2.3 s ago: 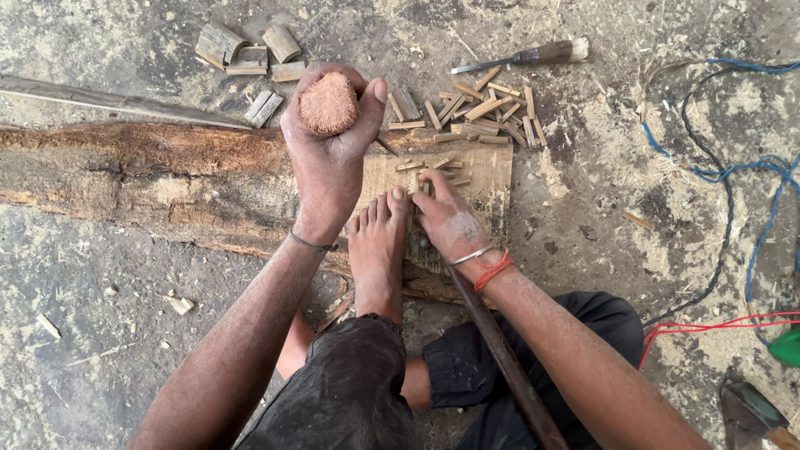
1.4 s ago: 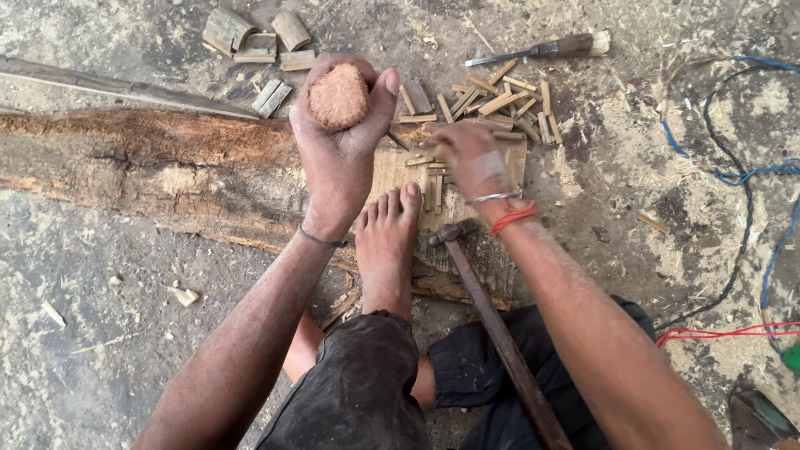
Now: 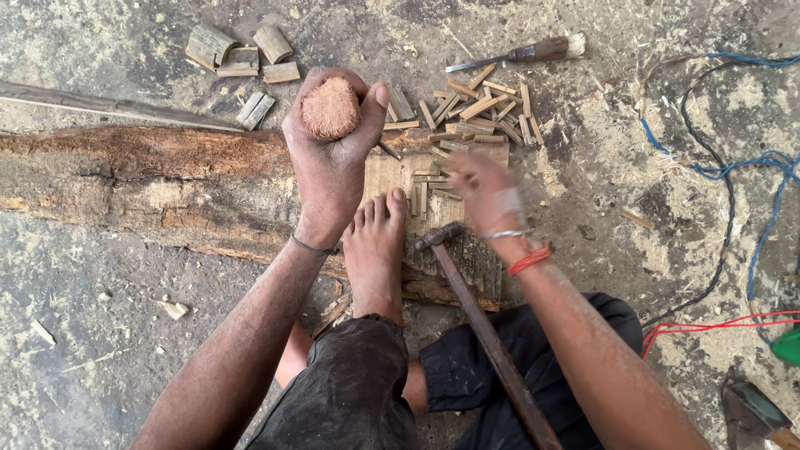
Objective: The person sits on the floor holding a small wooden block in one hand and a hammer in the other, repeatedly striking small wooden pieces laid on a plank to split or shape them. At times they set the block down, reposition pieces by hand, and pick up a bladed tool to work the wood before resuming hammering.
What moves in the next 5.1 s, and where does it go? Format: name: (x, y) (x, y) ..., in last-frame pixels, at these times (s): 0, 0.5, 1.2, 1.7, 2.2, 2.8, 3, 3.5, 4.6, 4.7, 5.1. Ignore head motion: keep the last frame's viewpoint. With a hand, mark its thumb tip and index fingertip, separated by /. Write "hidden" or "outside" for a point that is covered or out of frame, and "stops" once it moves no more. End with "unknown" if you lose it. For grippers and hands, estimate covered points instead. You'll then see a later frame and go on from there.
wide chisel with brown wooden handle: (335, 116) (333, 119) (408, 137) (563, 178) (565, 231) (555, 229) (554, 228) stops
flat gray bamboo piece: (255, 110) (255, 110) (255, 110) (250, 113) (324, 120) (406, 154) hidden hidden hidden hidden hidden
bunch of split bamboo sticks: (436, 177) (462, 124) (481, 100) stops
left hand: (384, 92)/(371, 103) (381, 96)/(368, 105) (455, 131)/(434, 105) (291, 69)/(299, 57) (347, 109)/(344, 92) (418, 154)/(414, 147) (404, 169)/(404, 165) (408, 190)/(405, 185) (413, 191)/(403, 186) (416, 193)/(406, 188) (420, 196)/(409, 187)
right hand: (444, 181)/(441, 157) (455, 161)/(433, 164) (452, 181)/(456, 138) (540, 194)/(512, 198) (558, 238)/(531, 237) (546, 231)/(521, 230) (543, 231)/(519, 230) (541, 230)/(517, 229) stops

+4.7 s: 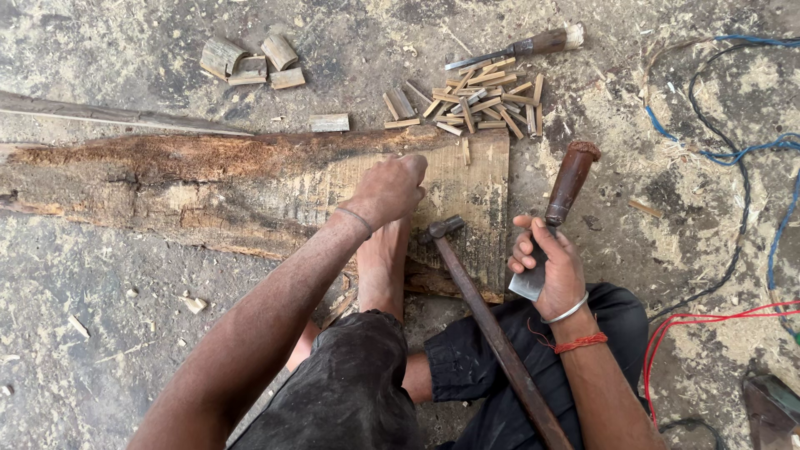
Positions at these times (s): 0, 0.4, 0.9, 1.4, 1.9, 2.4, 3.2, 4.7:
wide chisel with brown wooden handle: (555, 219) (555, 219) (552, 218) (555, 210) (554, 215) (549, 215) (464, 136) (420, 125)
hammer with long wooden handle: (492, 333) (492, 333) (492, 333) (492, 333) (492, 333) (492, 333) (492, 333) (575, 222)
left hand: (423, 190)/(412, 185) (426, 193)/(415, 185) (430, 187)/(425, 187) (433, 195)/(433, 185) (424, 187)/(423, 193) (425, 185)/(422, 192) (470, 140)/(472, 117) (456, 133)/(409, 83)
right hand: (540, 223)/(519, 222) (541, 221)/(518, 222) (542, 220)/(514, 224) (552, 216)/(515, 218) (552, 220)/(515, 221) (550, 219)/(510, 224) (470, 174)/(443, 189) (557, 250)/(571, 183)

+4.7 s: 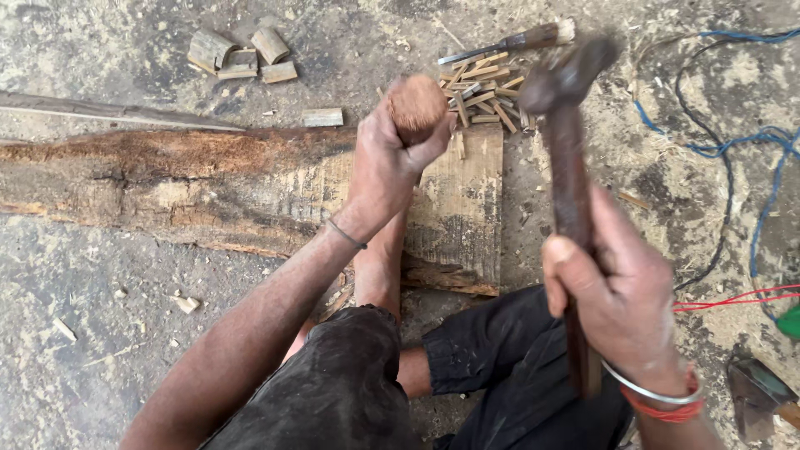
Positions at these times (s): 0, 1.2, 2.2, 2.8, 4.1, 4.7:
wide chisel with brown wooden handle: (415, 119) (382, 126) (379, 124) (384, 125) (399, 125) (406, 140)
hammer with long wooden handle: (571, 212) (513, 311) (505, 323) (507, 322) (539, 238) (515, 285)
left hand: (451, 127)/(403, 77) (430, 132)/(415, 140) (425, 131)/(409, 140) (430, 133)/(408, 147) (448, 156)/(429, 116) (436, 160)/(423, 134)
right hand: (554, 241)/(567, 175) (491, 279)/(495, 242) (490, 279)/(489, 253) (490, 279)/(491, 253) (509, 247)/(523, 175) (487, 268)/(498, 222)

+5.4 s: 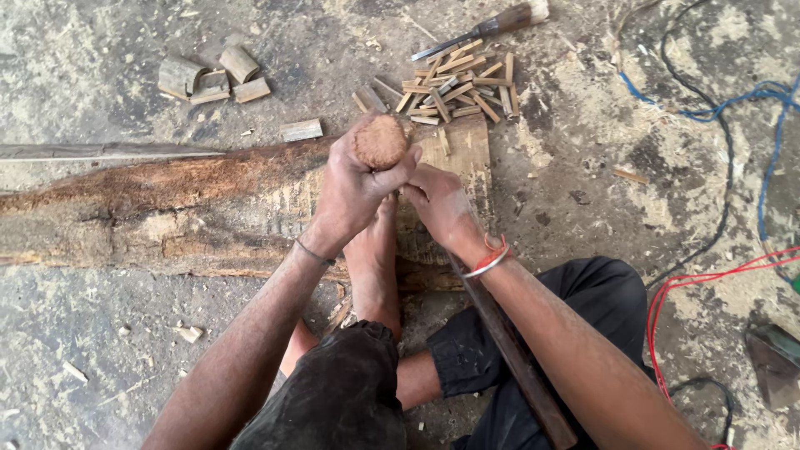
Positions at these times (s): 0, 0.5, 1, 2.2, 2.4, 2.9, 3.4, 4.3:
wide chisel with brown wooden handle: (381, 145) (371, 139) (352, 127) (332, 118) (336, 121) (335, 117) (339, 118) (370, 128)
thin bamboo sliver: hidden (444, 174) (667, 150) stops
left hand: (418, 157)/(403, 142) (411, 146)/(395, 139) (395, 125)/(382, 132) (378, 110)/(370, 116) (382, 112)/(374, 121) (382, 110)/(371, 119) (386, 111)/(376, 121) (417, 134)/(400, 138)
right hand: (408, 188)/(406, 181) (479, 171)/(469, 167) (397, 198)/(387, 177) (410, 190)/(402, 184) (408, 194)/(401, 185) (407, 199)/(402, 178) (399, 192)/(406, 184) (418, 203)/(421, 185)

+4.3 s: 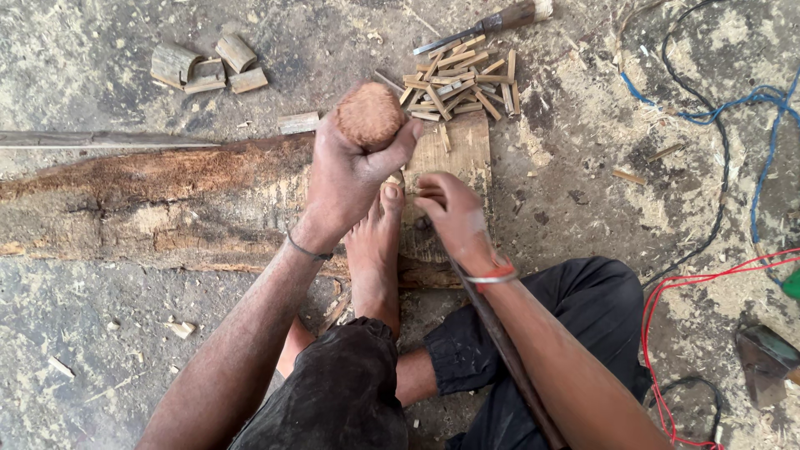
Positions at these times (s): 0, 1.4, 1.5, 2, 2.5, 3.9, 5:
wide chisel with brown wooden handle: (371, 122) (399, 119) (408, 119) (404, 126) (400, 143) (358, 104) (359, 105)
hammer with long wooden handle: (491, 329) (529, 280) (562, 220) (539, 213) (531, 216) (483, 303) (483, 303)
left hand: (420, 130)/(402, 133) (435, 141)/(425, 124) (434, 143)/(427, 115) (443, 154)/(438, 110) (439, 159)/(428, 130) (403, 106)/(392, 98) (399, 108)/(385, 98)
right hand: (416, 199)/(419, 182) (497, 248)/(512, 190) (536, 219)/(557, 143) (522, 212)/(531, 128) (503, 217)/(509, 137) (423, 167)/(426, 152) (450, 111)/(457, 78)

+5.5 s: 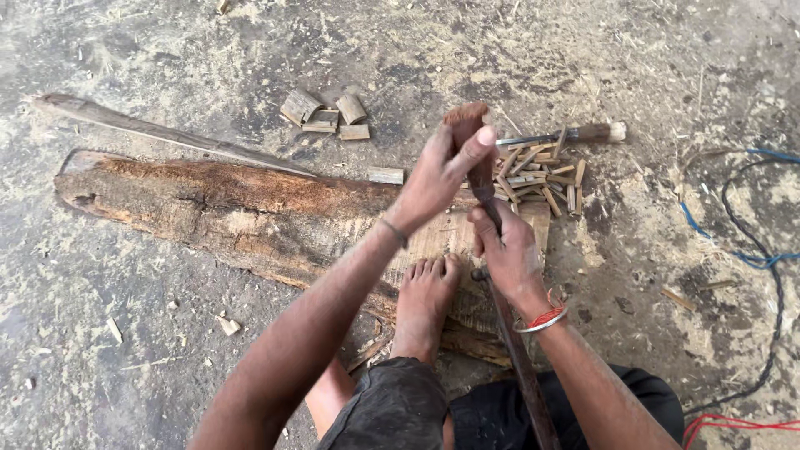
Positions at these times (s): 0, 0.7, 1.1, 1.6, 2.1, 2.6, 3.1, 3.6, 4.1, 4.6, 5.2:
wide chisel with brown wooden handle: (479, 175) (531, 181) (547, 191) (542, 191) (544, 197) (541, 198) (533, 198) (507, 190) (475, 188) (466, 187) (512, 209)
hammer with long wooden handle: (519, 356) (519, 356) (519, 356) (519, 356) (519, 356) (519, 356) (519, 356) (519, 356) (527, 383) (524, 386) (542, 389)
flat gray bamboo piece: (386, 175) (430, 196) (433, 222) (454, 237) (456, 241) (457, 245) (460, 244) (457, 244) (457, 244) (457, 244) hidden
left hand: (485, 137)/(483, 129) (446, 197)/(448, 193) (447, 241)/(460, 227) (452, 232)/(454, 230) (467, 239)/(460, 246) (466, 250)/(462, 257) (467, 248)/(465, 252) (507, 221)/(510, 168) (520, 199)/(496, 192) (504, 202)/(484, 189) (530, 237)/(516, 175)
right hand: (476, 211)/(473, 218) (518, 208)/(502, 207) (513, 215)/(514, 197) (510, 218)/(510, 199) (516, 222)/(511, 205) (528, 221)/(507, 206) (521, 224)/(511, 198) (483, 224)/(473, 219) (486, 328)/(501, 300) (486, 336)/(481, 329) (504, 336)/(512, 308)

